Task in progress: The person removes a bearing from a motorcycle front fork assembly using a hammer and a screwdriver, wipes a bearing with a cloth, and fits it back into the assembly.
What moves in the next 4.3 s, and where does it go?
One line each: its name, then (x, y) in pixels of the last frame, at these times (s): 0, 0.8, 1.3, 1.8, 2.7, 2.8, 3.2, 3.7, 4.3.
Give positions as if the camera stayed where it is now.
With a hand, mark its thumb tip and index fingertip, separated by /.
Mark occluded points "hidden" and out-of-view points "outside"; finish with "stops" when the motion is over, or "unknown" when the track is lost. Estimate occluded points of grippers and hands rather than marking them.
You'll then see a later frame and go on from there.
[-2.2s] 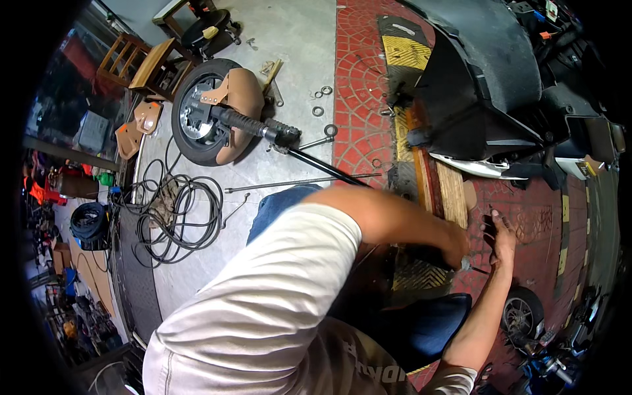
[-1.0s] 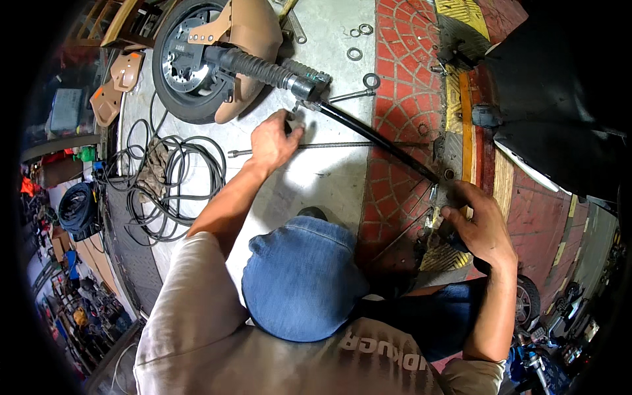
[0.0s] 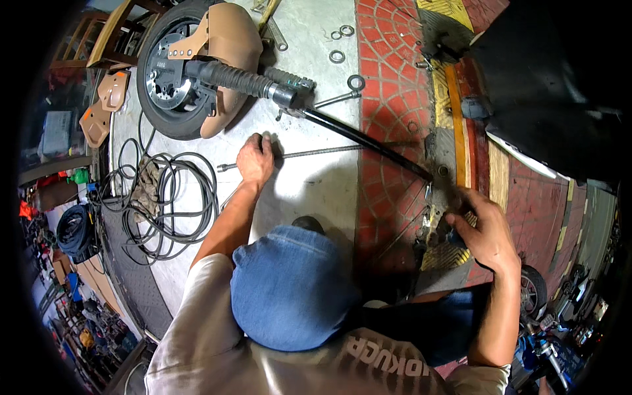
silver tapered roller bearing: (337, 56) (337, 56) (337, 56) (337, 56) (337, 56) (337, 56) (337, 56) (336, 57) (383, 79)
black seal ring: (355, 82) (355, 82) (355, 82) (355, 82) (355, 82) (356, 84) (354, 76) (348, 56) (394, 109)
left hand: (267, 141)/(260, 140) (262, 152)/(259, 127) (264, 146)/(258, 136) (276, 138)/(264, 129) (288, 151)/(274, 143) (289, 152)/(277, 146) (291, 151)/(274, 144) (292, 154)/(272, 149) (280, 148)/(269, 127)
right hand: (455, 220)/(462, 194) (342, 151)/(344, 121) (328, 142)/(315, 121) (321, 149)/(309, 122) (365, 87)/(376, 78) (359, 84)/(373, 73) (351, 82)/(363, 72) (335, 59)/(345, 60) (394, 86)/(387, 88)

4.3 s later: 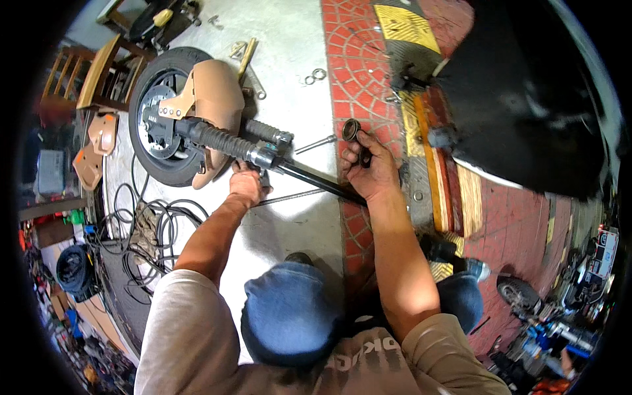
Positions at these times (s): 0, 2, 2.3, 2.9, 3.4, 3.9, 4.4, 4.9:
silver tapered roller bearing: (352, 129) (360, 190) (356, 195) (342, 202) (337, 200) (341, 203) (338, 210) (356, 207)
steel bearing race ring: hidden (334, 185) (336, 185) (332, 188) (333, 189) (340, 197) hidden hidden
left hand: (266, 190)/(254, 172) (328, 186)/(338, 186) (321, 181)/(339, 184) (319, 184)/(327, 197) (331, 199)/(338, 201) (330, 198)/(337, 204) (329, 201)/(333, 210) (347, 195)/(348, 199)
right hand: (362, 132)/(357, 135) (357, 199)/(367, 188) (354, 203)/(364, 191) (334, 215)/(345, 203) (335, 213)/(344, 199) (352, 195)/(350, 180) (336, 210)/(345, 199) (346, 218)/(358, 202)

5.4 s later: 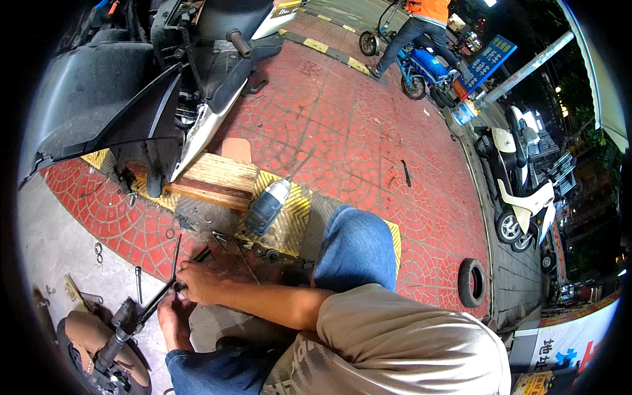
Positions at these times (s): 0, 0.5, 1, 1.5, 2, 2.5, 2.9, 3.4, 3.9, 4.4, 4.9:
black seal ring: hidden hidden hidden (221, 246) (209, 255) (176, 285) (155, 307) (149, 317) (149, 317) (149, 316) hidden
left hand: (168, 290)/(177, 287) (168, 284)/(177, 284) (195, 274)/(201, 280) (202, 297)/(205, 295) (194, 360)/(200, 358) (194, 372)/(202, 372) (193, 371)/(204, 373) (193, 370)/(203, 372) (107, 332)/(108, 336) (109, 328)/(112, 334) (218, 388)/(210, 392)
right hand: (184, 294)/(182, 281) (182, 290)/(183, 278) (199, 275)/(200, 276) (223, 239)/(221, 243) (207, 249)/(209, 251) (174, 280)/(176, 283) (153, 303)/(155, 304) (144, 313)/(150, 314) (146, 314)/(152, 316) (146, 312)/(156, 321) (177, 313)/(181, 316)

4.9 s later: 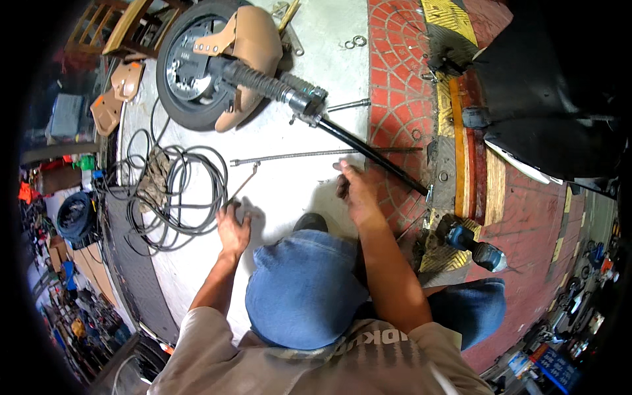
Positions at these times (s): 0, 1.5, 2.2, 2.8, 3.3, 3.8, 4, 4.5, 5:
silver tapered roller bearing: hidden hidden hidden hidden (229, 219) (253, 188) (261, 183) (288, 168) (272, 166)
white cloth with pink print: hidden (184, 345) (192, 247) (222, 214) (213, 238) (489, 380) stops
left hand: (248, 215)/(237, 205) (179, 350)/(181, 355) (198, 254)/(182, 233) (213, 246)/(186, 226) (195, 256)/(185, 244) (135, 249)/(137, 245) (219, 195)/(223, 181) (280, 164)/(280, 144) (267, 162)/(265, 157)
right hand: (342, 165)/(337, 168) (241, 146)/(250, 146) (175, 250)/(178, 245) (235, 209)/(238, 205) (239, 218)/(233, 212) (276, 182)/(251, 177) (291, 181)/(270, 169) (315, 178)/(303, 163) (289, 173)/(278, 165)

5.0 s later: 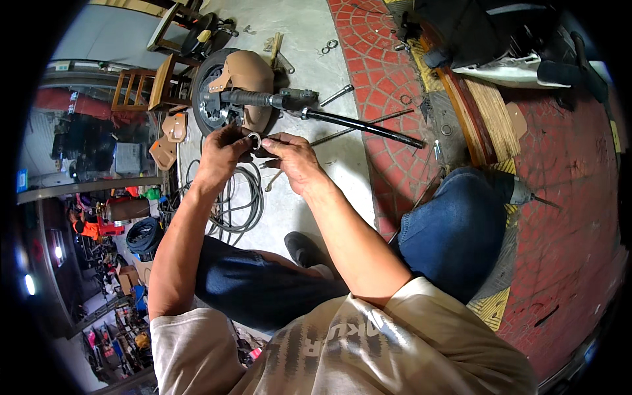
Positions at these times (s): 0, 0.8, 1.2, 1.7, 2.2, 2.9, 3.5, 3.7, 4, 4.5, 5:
silver tapered roller bearing: (254, 141) (284, 111) (305, 99) (327, 89) (327, 100) (334, 100) (330, 104) (328, 101) (334, 99) (323, 135) (319, 175)
long thin screwdriver: hidden (420, 190) (420, 190) (420, 190) (420, 190) (420, 190) (420, 190) (420, 190) (420, 190) (420, 190) (420, 204)
left hand: (250, 139)/(250, 137) (270, 108)/(272, 112) (293, 93)/(302, 100) (311, 81)/(322, 92) (317, 93)/(320, 99) (324, 96)/(323, 97) (326, 98)/(336, 104) (321, 92)/(332, 105) (322, 88)/(330, 95) (317, 131)/(319, 135) (312, 174)/(315, 177)
right hand: (263, 142)/(259, 141) (297, 111)/(291, 110) (322, 93)/(310, 98) (348, 85)/(332, 91) (342, 97)/(335, 101) (343, 102)/(342, 101) (341, 102)/(339, 91) (340, 103)/(338, 97) (342, 101)/(342, 98) (356, 132)/(355, 143) (417, 180)/(417, 183)

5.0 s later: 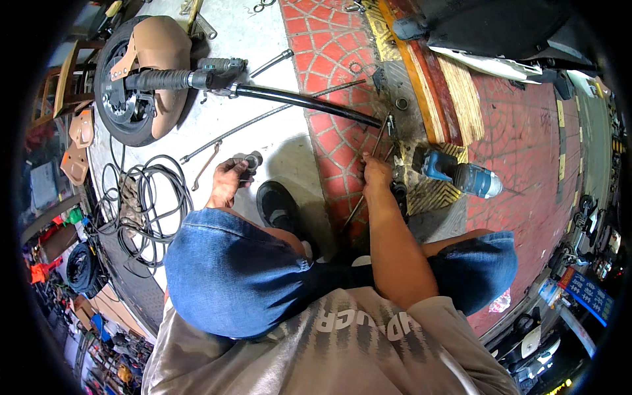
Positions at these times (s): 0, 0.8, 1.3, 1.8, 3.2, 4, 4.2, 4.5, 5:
silver tapered roller bearing: (253, 160) (251, 169) (268, 164) hidden hidden hidden hidden hidden hidden
long thin screwdriver: (367, 178) (354, 161) (350, 160) hidden (104, 388) hidden (108, 391) outside outside
left hand: (245, 161)/(249, 163) (247, 170)/(251, 173) (261, 165)/(263, 166) (245, 215)/(247, 227) outside outside outside/(165, 394) outside/(149, 393) (102, 378)/(97, 373)
right hand: (364, 153)/(364, 155) (356, 146)/(358, 153) (355, 147)/(352, 153) (395, 143)/(391, 158) (89, 345)/(87, 332) (91, 364)/(91, 360) (68, 316)/(66, 313) (66, 322)/(65, 322) outside/(154, 389)

